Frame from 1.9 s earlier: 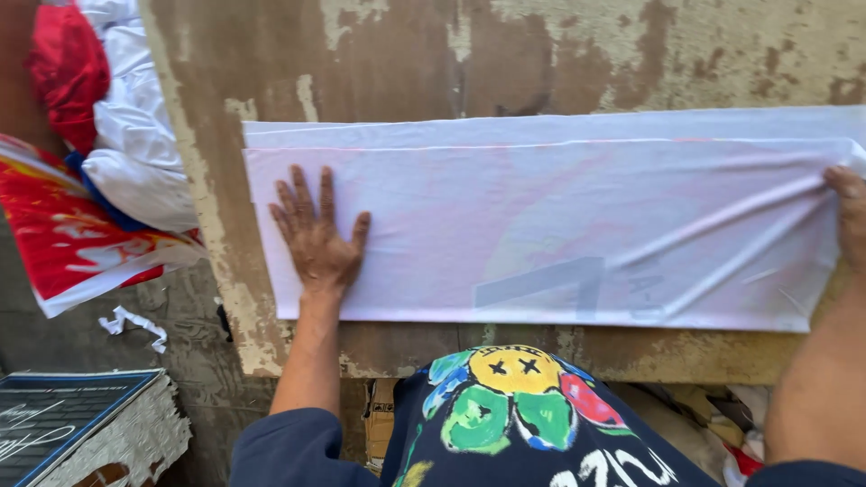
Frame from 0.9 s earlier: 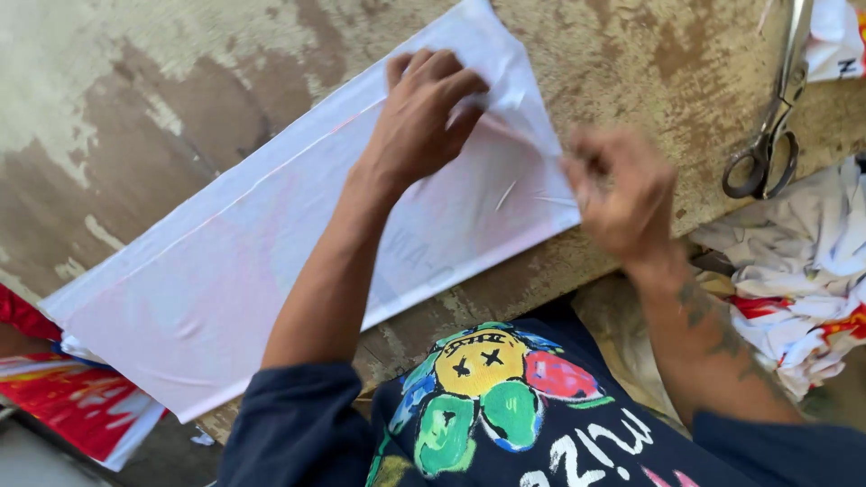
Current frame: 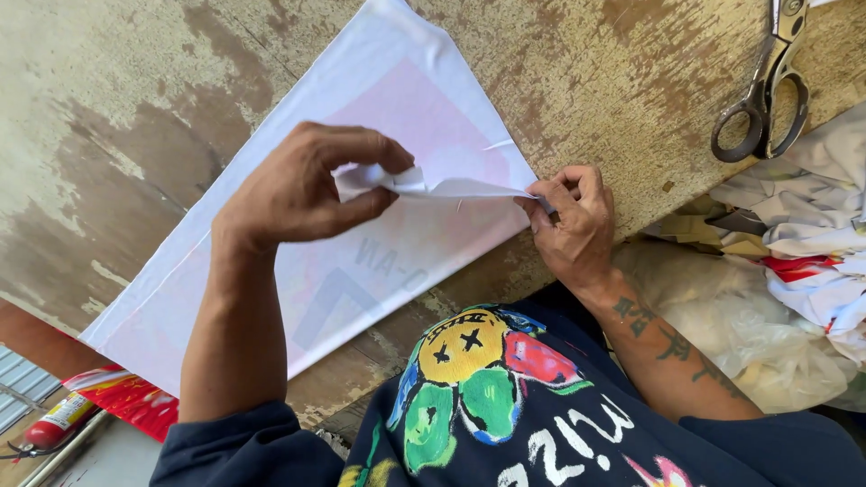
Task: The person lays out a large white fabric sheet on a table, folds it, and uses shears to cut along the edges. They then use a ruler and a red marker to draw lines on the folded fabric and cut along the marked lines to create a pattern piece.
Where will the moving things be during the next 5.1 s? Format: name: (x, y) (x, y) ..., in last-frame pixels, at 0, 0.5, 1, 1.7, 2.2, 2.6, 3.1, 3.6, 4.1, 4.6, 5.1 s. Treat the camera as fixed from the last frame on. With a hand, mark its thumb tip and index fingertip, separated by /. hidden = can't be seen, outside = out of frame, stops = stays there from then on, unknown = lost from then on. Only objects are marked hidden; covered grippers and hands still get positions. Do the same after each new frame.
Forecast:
folded white printed fabric sheet: (318, 230) (333, 228) (312, 240) (260, 291) (269, 360) stops
yellow-orange ruler: outside outside outside outside outside (440, 68) (505, 245) (447, 282) (476, 294) (456, 325) (448, 335)
flat red marking chalk: outside outside outside outside outside outside outside outside outside (572, 49) (473, 150)
small red and white fabric scrap: hidden hidden hidden outside outside outside outside (573, 171) outside hidden hidden
left hand: (396, 190)/(411, 172) (407, 55)/(414, 21) (416, 42)/(412, 20) (447, 123)/(400, 50) (477, 225)/(481, 201) (521, 264)/(508, 205) (499, 238)/(441, 208) (501, 240)/(469, 198) (518, 250)/(475, 199) stops
right hand: (517, 194)/(533, 189) (530, 207)/(555, 209) (513, 245)/(534, 233) (542, 194)/(543, 114) outside (555, 70)/(566, 54) (548, 250)/(557, 240) (590, 204)/(600, 180) outside (580, 65)/(582, 70) (472, 159)/(483, 167)

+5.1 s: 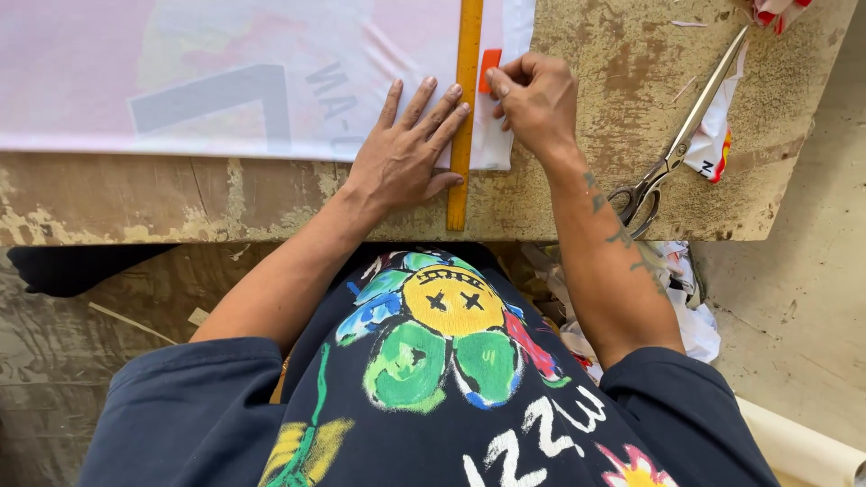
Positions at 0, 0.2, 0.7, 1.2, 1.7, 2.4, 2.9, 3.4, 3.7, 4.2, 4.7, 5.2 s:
yellow-orange ruler: (464, 101) (465, 102) (447, 96) (459, 112) (468, 117) (469, 111) (506, 130) (493, 133) (497, 115) (489, 101) (491, 93) (487, 93)
flat red marking chalk: (490, 70) (487, 68) (563, 171) (566, 143) (586, 123) (448, 114) (649, 106) (603, 143) (576, 164) (532, 198) (561, 160) (545, 165)
left hand: (462, 179)/(469, 105) (463, 178)/(468, 103) (466, 184)/(497, 190) (471, 142)/(477, 104) (486, 167)/(487, 115) (489, 169)/(482, 123) (501, 193)/(518, 146) (492, 204)/(489, 178) (473, 161)/(480, 134) (496, 94)/(499, 26) (504, 102)/(507, 18) (500, 112)/(504, 19)
right hand: (489, 72)/(492, 86) (487, 71)/(490, 86) (568, 173)/(572, 179) (582, 124)/(584, 129) (604, 96)/(603, 108) (469, 94)/(465, 90) (666, 96)/(665, 65) (555, 141)/(563, 115) (532, 182)/(553, 169) (506, 173)/(523, 193) (581, 148)/(585, 132) (557, 157)/(558, 146)

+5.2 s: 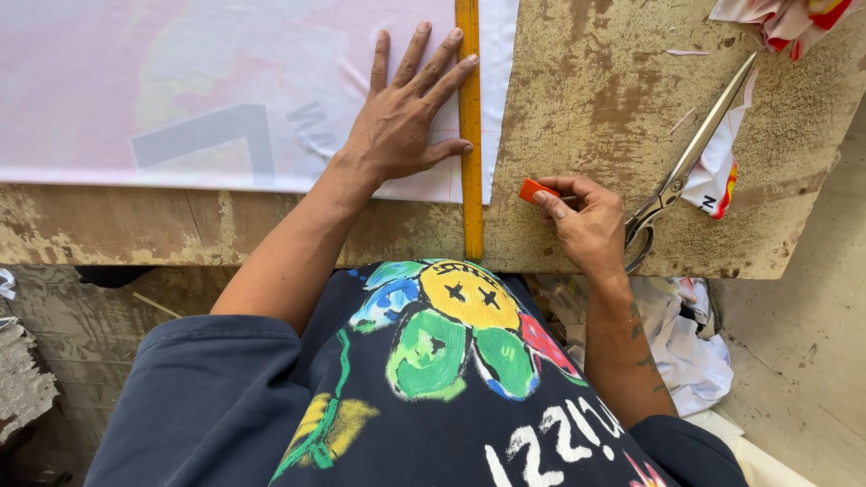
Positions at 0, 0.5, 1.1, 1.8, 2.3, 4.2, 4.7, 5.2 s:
yellow-orange ruler: (470, 124) (469, 123) (469, 126) (467, 122) (468, 119) (459, 138) (456, 149) (369, 143)
flat red marking chalk: (537, 192) (542, 187) (544, 185) (521, 55) (485, 1) hidden hidden (391, 249)
left hand: (475, 149)/(476, 58) (476, 148)/(474, 56) (477, 154)/(474, 61) (474, 150)/(471, 57) (471, 151)/(472, 53) (458, 153)/(470, 60) unknown
right hand: (537, 194)/(539, 182) (540, 186)/(550, 187) (543, 185)/(553, 188) (523, 59)/(530, 61) outside/(496, 4) (483, 248)/(499, 266) (436, 224)/(463, 223) (362, 230)/(383, 226)

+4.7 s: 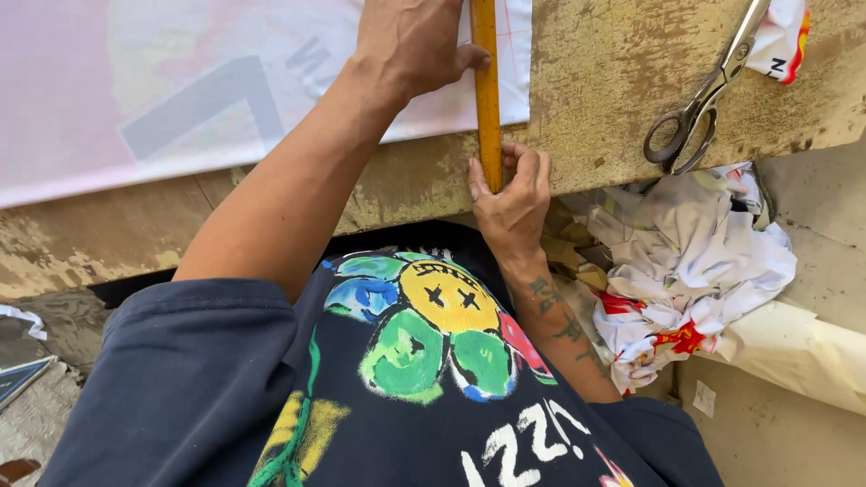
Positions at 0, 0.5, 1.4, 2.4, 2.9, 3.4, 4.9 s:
yellow-orange ruler: (486, 68) (389, 79) (335, 67) (358, 74) hidden hidden outside
flat red marking chalk: hidden (435, 198) outside hidden hidden hidden outside
right hand: (476, 161)/(506, 153) (398, 183)/(421, 174) outside (399, 122)/(421, 126) unknown

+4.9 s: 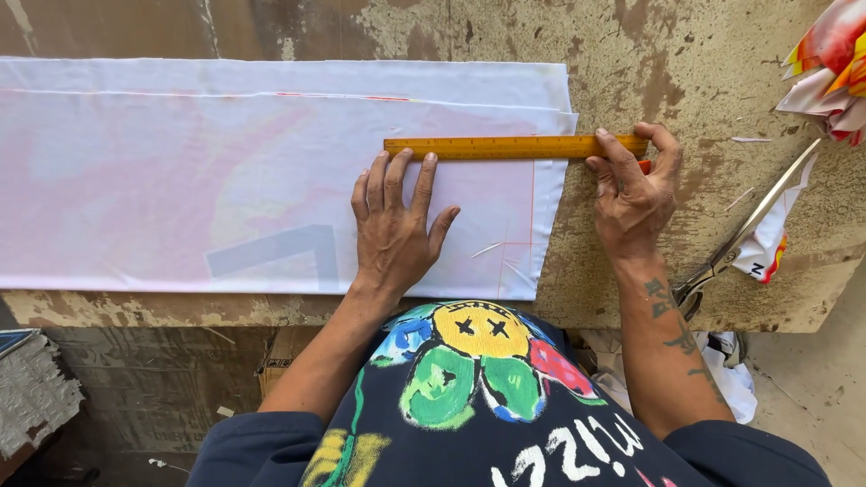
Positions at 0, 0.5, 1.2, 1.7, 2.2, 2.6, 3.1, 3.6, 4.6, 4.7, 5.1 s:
yellow-orange ruler: (514, 147) (523, 147) (522, 149) (528, 147) (525, 146) (522, 146) (517, 143) (522, 144) (524, 144) (525, 146) (536, 158)
flat red marking chalk: (644, 166) (644, 168) (644, 166) (643, 165) (673, 172) (625, 160) hidden hidden (383, 137) (383, 139) (770, 148)
left hand: (455, 209)/(434, 158) (461, 209)/(433, 161) (468, 213)/(449, 164) (476, 216)/(451, 164) (483, 218)/(460, 162) (491, 220)/(461, 157) (479, 215)/(456, 157) (480, 218)/(456, 156) (492, 227)/(444, 155) (492, 227)/(443, 155) (503, 237)/(471, 171)
right hand: (595, 153)/(600, 133) (600, 150)/(601, 132) (609, 155)/(602, 131) (602, 150)/(600, 134) (647, 139)/(658, 129) (641, 145)/(637, 111) (617, 140)/(637, 120) (618, 143)/(644, 123) (397, 132)/(390, 135) (402, 132)/(394, 134) (767, 152)/(766, 132)

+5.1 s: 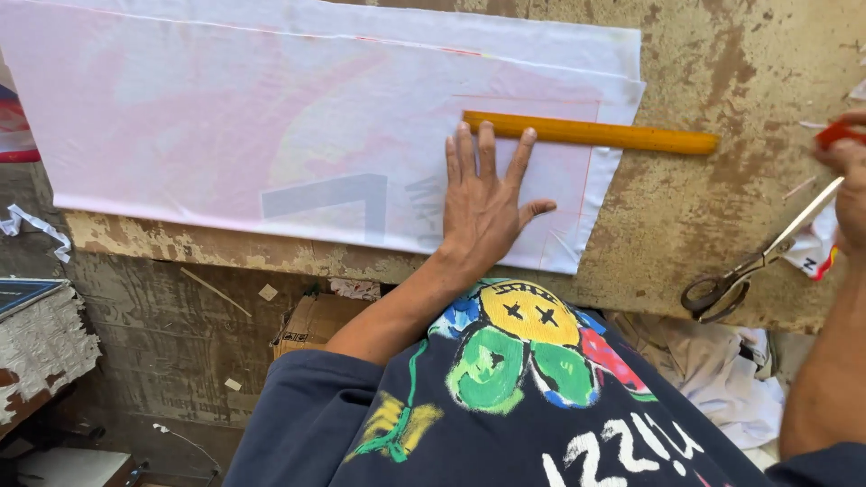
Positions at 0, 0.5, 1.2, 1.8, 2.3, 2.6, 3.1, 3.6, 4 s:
yellow-orange ruler: (590, 133) (618, 126) (428, 111) (430, 99) (434, 96) (480, 33) outside stops
flat red marking chalk: (836, 134) (695, 172) (515, 221) (456, 66) (440, 192) (501, 226) outside (615, 29) (605, 146)
left hand: (551, 205)/(531, 131) (510, 233)/(507, 182) (414, 151)/(432, 91) (420, 142)/(432, 75) (426, 139)/(439, 70) unknown
right hand: (833, 137)/(833, 117) (645, 174)/(659, 167) (518, 217)/(523, 200) (451, 66)/(459, 74) (443, 176)/(459, 191) (493, 230)/(504, 231) outside (620, 39)/(619, 19) (609, 150)/(609, 137)

